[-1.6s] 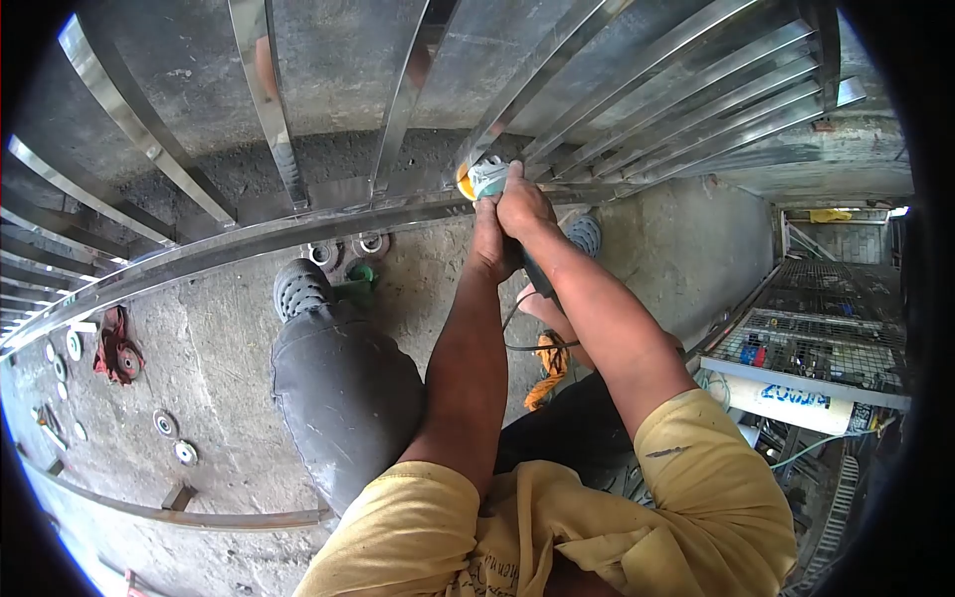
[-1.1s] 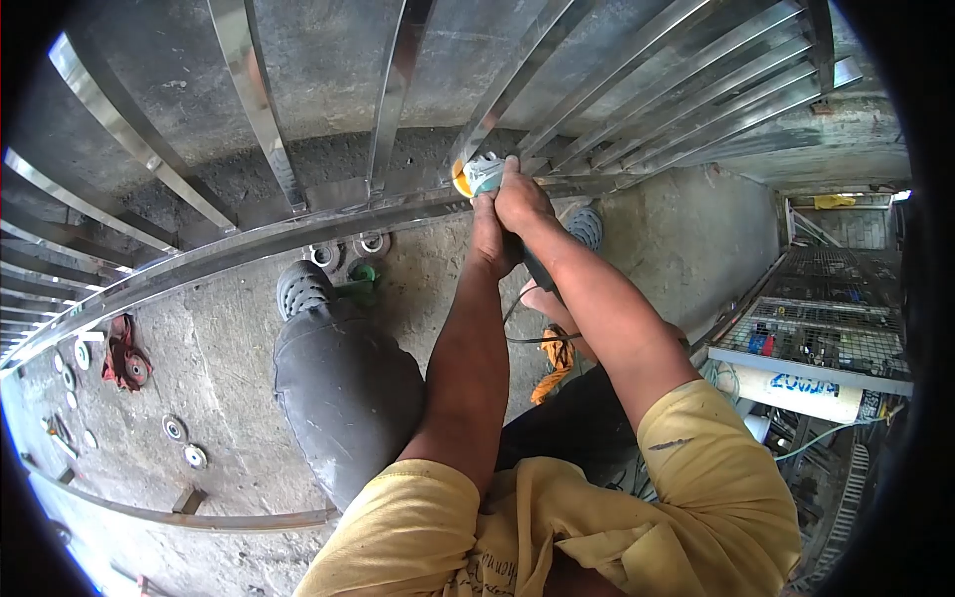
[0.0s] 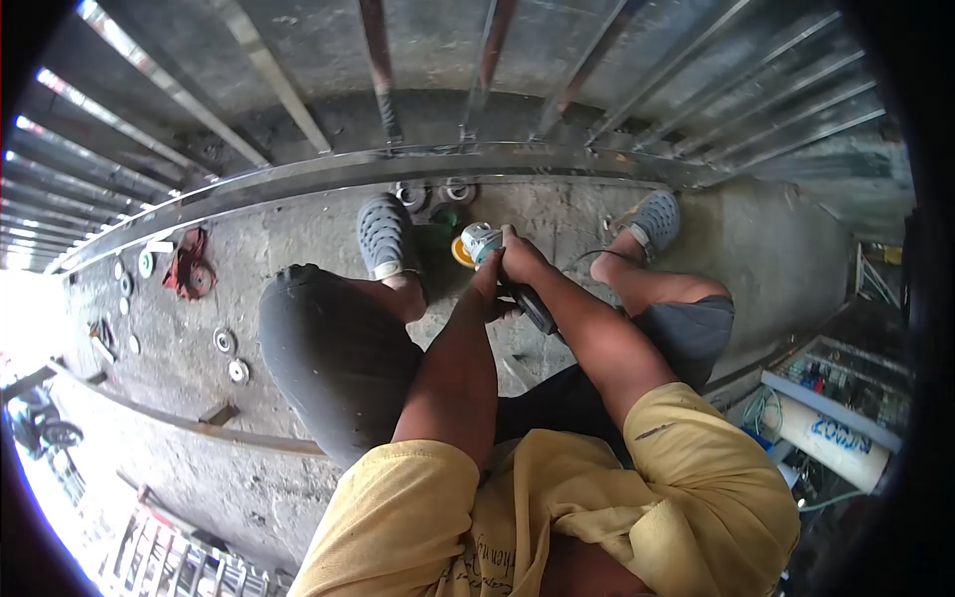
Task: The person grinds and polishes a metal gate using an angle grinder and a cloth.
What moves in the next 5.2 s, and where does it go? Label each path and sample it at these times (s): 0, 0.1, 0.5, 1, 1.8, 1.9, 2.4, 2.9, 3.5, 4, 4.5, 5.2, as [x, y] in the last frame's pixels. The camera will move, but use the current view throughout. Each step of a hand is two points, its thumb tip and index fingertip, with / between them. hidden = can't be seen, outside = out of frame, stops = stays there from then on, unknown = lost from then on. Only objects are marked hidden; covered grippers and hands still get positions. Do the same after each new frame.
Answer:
teal angle grinder: [506, 273] [496, 273] [482, 268] [542, 260] [598, 188] [597, 183] [595, 183] [599, 193] [602, 193] [588, 176] [576, 219] [511, 278]
left hand: [499, 246]/[514, 269] [486, 247]/[502, 268] [465, 244]/[487, 263] [551, 228]/[551, 262] [620, 198]/[564, 167] [618, 195]/[561, 162] [618, 197]/[567, 169] [620, 203]/[572, 170] [628, 201]/[594, 168] [611, 177]/[581, 151] [601, 226]/[580, 199] [546, 300]/[520, 287]
right hand: [500, 249]/[510, 229] [484, 250]/[496, 230] [468, 241]/[478, 226] [524, 240]/[549, 225] [600, 136]/[580, 145] [599, 133]/[580, 141] [594, 135]/[579, 149] [597, 140]/[578, 157] [604, 144]/[585, 172] [587, 126]/[579, 156] [578, 172]/[569, 194] [486, 255]/[511, 237]

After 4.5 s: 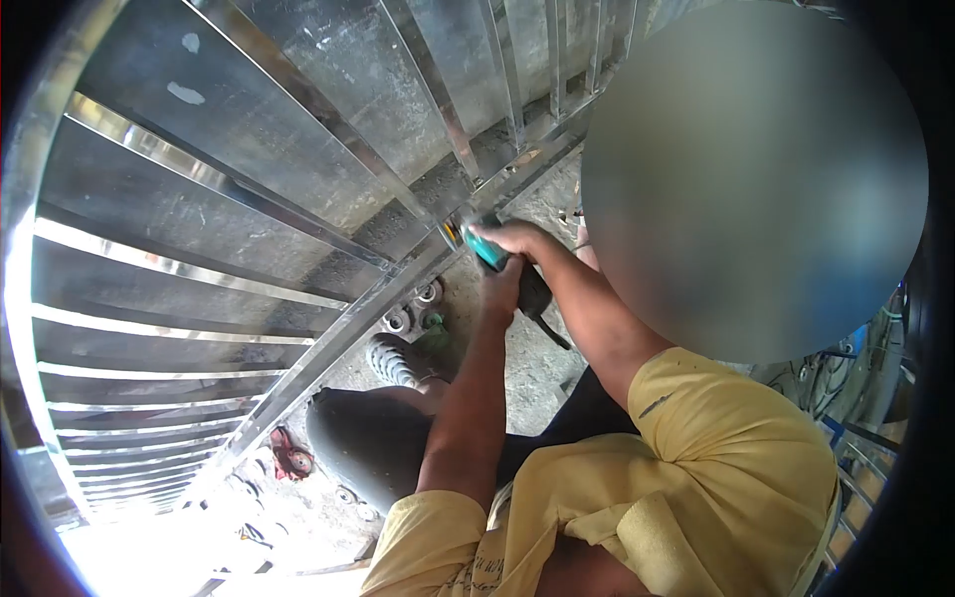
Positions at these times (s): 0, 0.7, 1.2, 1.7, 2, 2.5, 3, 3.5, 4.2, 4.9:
teal angle grinder: [501, 263] [491, 342] [475, 342] [485, 335] [507, 331] [518, 337] [510, 339] [516, 306] [523, 315] [485, 335]
left hand: [518, 257]/[494, 244] [520, 345]/[505, 343] [514, 347]/[513, 354] [520, 348]/[521, 352] [525, 339]/[518, 341] [408, 501]/[370, 482] [447, 544]/[437, 542] [461, 550]/[448, 549] [485, 588]/[467, 585] [538, 377]/[505, 366]
right hand: [468, 232]/[492, 241] [459, 339]/[478, 306] [453, 353]/[459, 303] [466, 351]/[476, 301] [472, 327]/[488, 298] [499, 292]/[484, 314] [519, 280]/[468, 316] [531, 246]/[477, 265] [539, 260]/[490, 252] [452, 309]/[462, 294]

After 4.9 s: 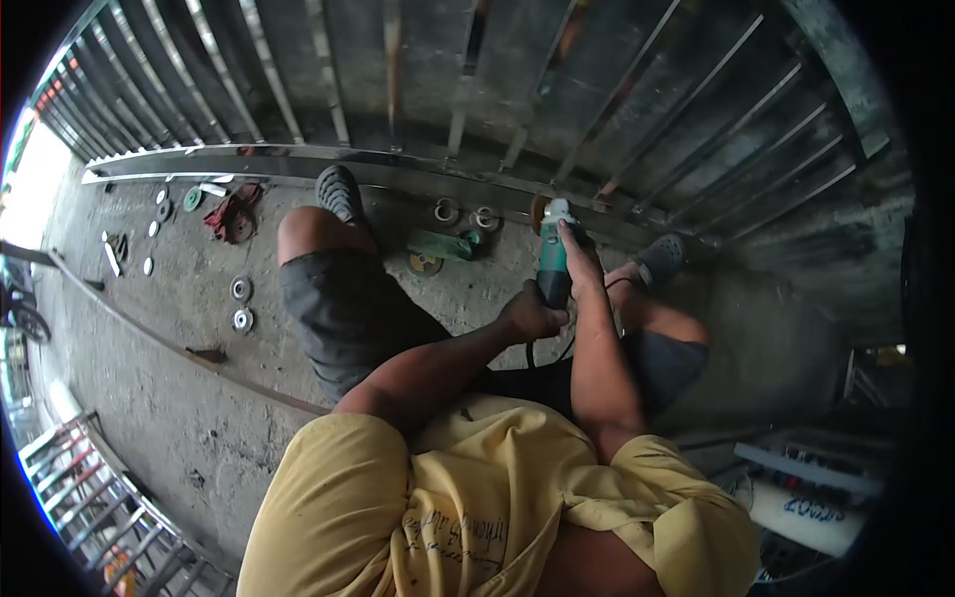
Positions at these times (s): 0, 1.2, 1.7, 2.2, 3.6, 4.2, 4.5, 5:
teal angle grinder: [554, 261] [594, 234] [594, 217] [595, 209] [490, 184] [416, 171] [426, 178] [413, 179]
left hand: [563, 317]/[537, 295] [568, 212]/[590, 219] [566, 198]/[584, 201] [564, 193]/[584, 198] [454, 171]/[475, 176] [378, 161]/[401, 173] [388, 170]/[412, 181] [373, 170]/[396, 194]
right hand: [560, 224]/[557, 228] [586, 246]/[598, 220] [593, 224]/[598, 208] [595, 215]/[600, 201] [489, 195]/[497, 176] [410, 183]/[418, 162] [420, 189]/[426, 168] [407, 191]/[412, 168]

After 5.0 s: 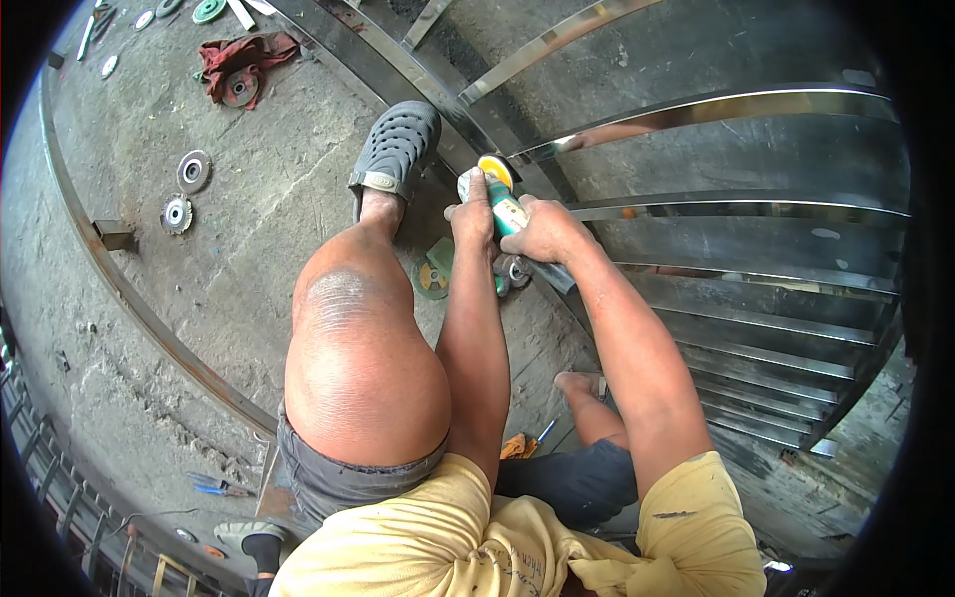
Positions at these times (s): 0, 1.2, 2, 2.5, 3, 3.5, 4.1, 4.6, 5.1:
teal angle grinder: [515, 222] [562, 281] [569, 305] [582, 311] [600, 340] [609, 343] [603, 341] [593, 327] [610, 351]
left hand: [477, 169]/[469, 203] [531, 230]/[539, 248] [539, 261]/[546, 278] [555, 264]/[563, 278] [580, 296]/[586, 309] [587, 305]/[600, 315] [578, 301]/[594, 311] [564, 289]/[580, 296] [587, 314]/[605, 326]
right hand: [512, 248]/[524, 210] [562, 308]/[577, 280] [573, 331]/[587, 305] [586, 336]/[597, 309] [601, 362]/[613, 336] [615, 369]/[625, 342] [612, 362]/[621, 339] [604, 349]/[611, 326] [617, 372]/[627, 350]

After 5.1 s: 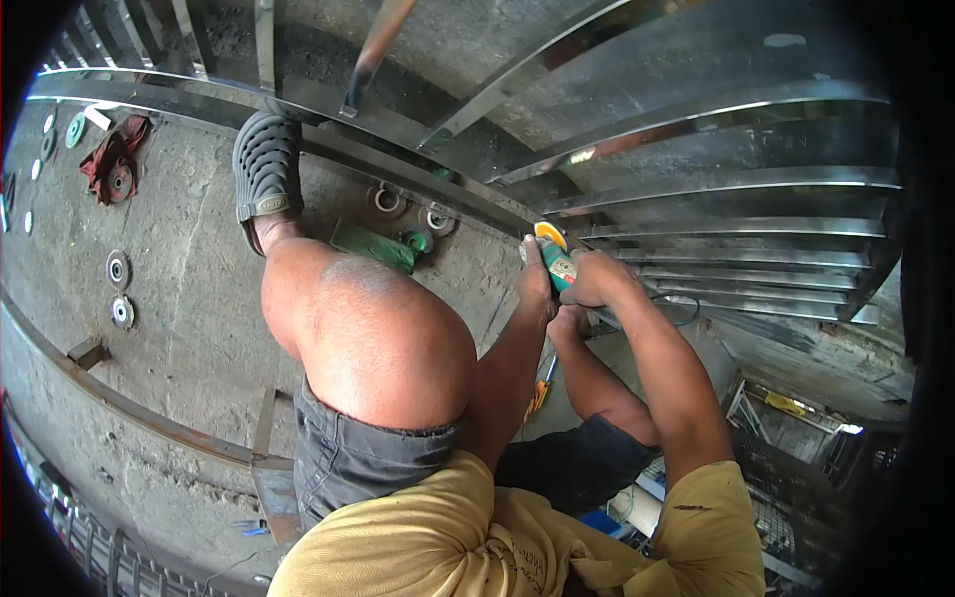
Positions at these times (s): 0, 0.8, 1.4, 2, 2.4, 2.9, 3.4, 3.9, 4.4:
teal angle grinder: [563, 273] [559, 277] [507, 330] [548, 367] [519, 364] [473, 345] [445, 331] [430, 319] [496, 330]
left hand: [523, 238]/[553, 243] [533, 230]/[559, 249] [528, 279]/[483, 266] [591, 371]/[545, 326] [530, 408]/[511, 347] [556, 425]/[582, 360] [651, 311]/[649, 253] [646, 220]/[632, 155] [605, 243]/[590, 183]
right hand: [571, 299]/[581, 266] [559, 307]/[575, 278] [516, 341]/[514, 331] [574, 358]/[536, 346] [544, 335]/[508, 325] [483, 319]/[500, 284] [436, 304]/[469, 281] [404, 299]/[443, 258] [520, 296]/[498, 293]

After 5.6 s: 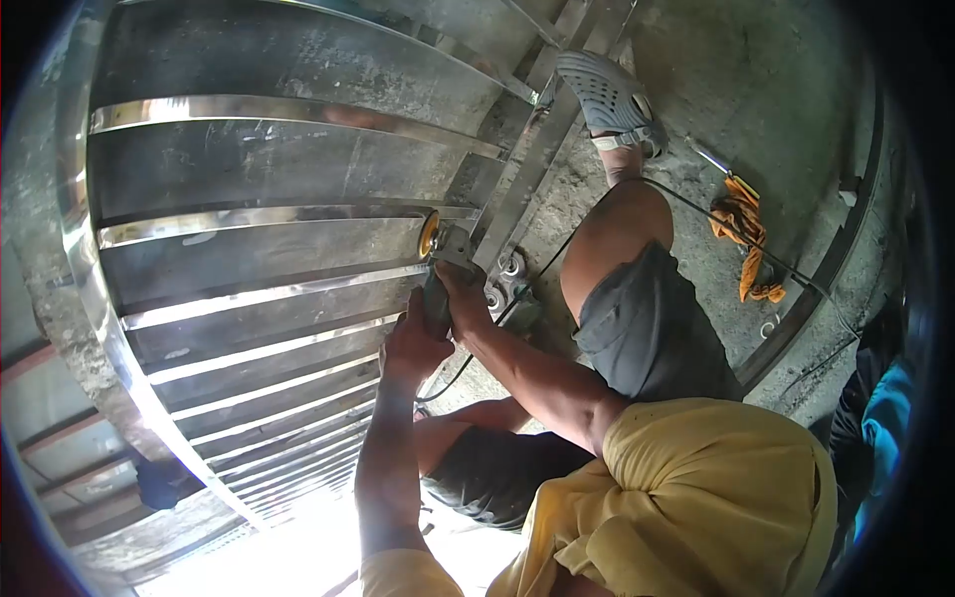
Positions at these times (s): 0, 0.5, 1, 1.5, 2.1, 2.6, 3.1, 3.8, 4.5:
teal angle grinder: [440, 284] [454, 273] [454, 267] [455, 272] [468, 268] [473, 267] [458, 274] [470, 266] [440, 272]
left hand: [447, 346]/[415, 289] [458, 331]/[432, 275] [461, 324]/[431, 269] [458, 325]/[435, 274] [469, 320]/[447, 270] [470, 321]/[450, 269] [457, 330]/[437, 280] [469, 320]/[453, 268] [449, 333]/[417, 280]
right hand: [441, 263]/[463, 262] [453, 254]/[476, 254] [453, 243]/[476, 240] [452, 251]/[479, 250] [469, 248]/[492, 251] [473, 244]/[489, 249] [455, 255]/[480, 257] [467, 245]/[495, 252] [425, 262]/[470, 247]

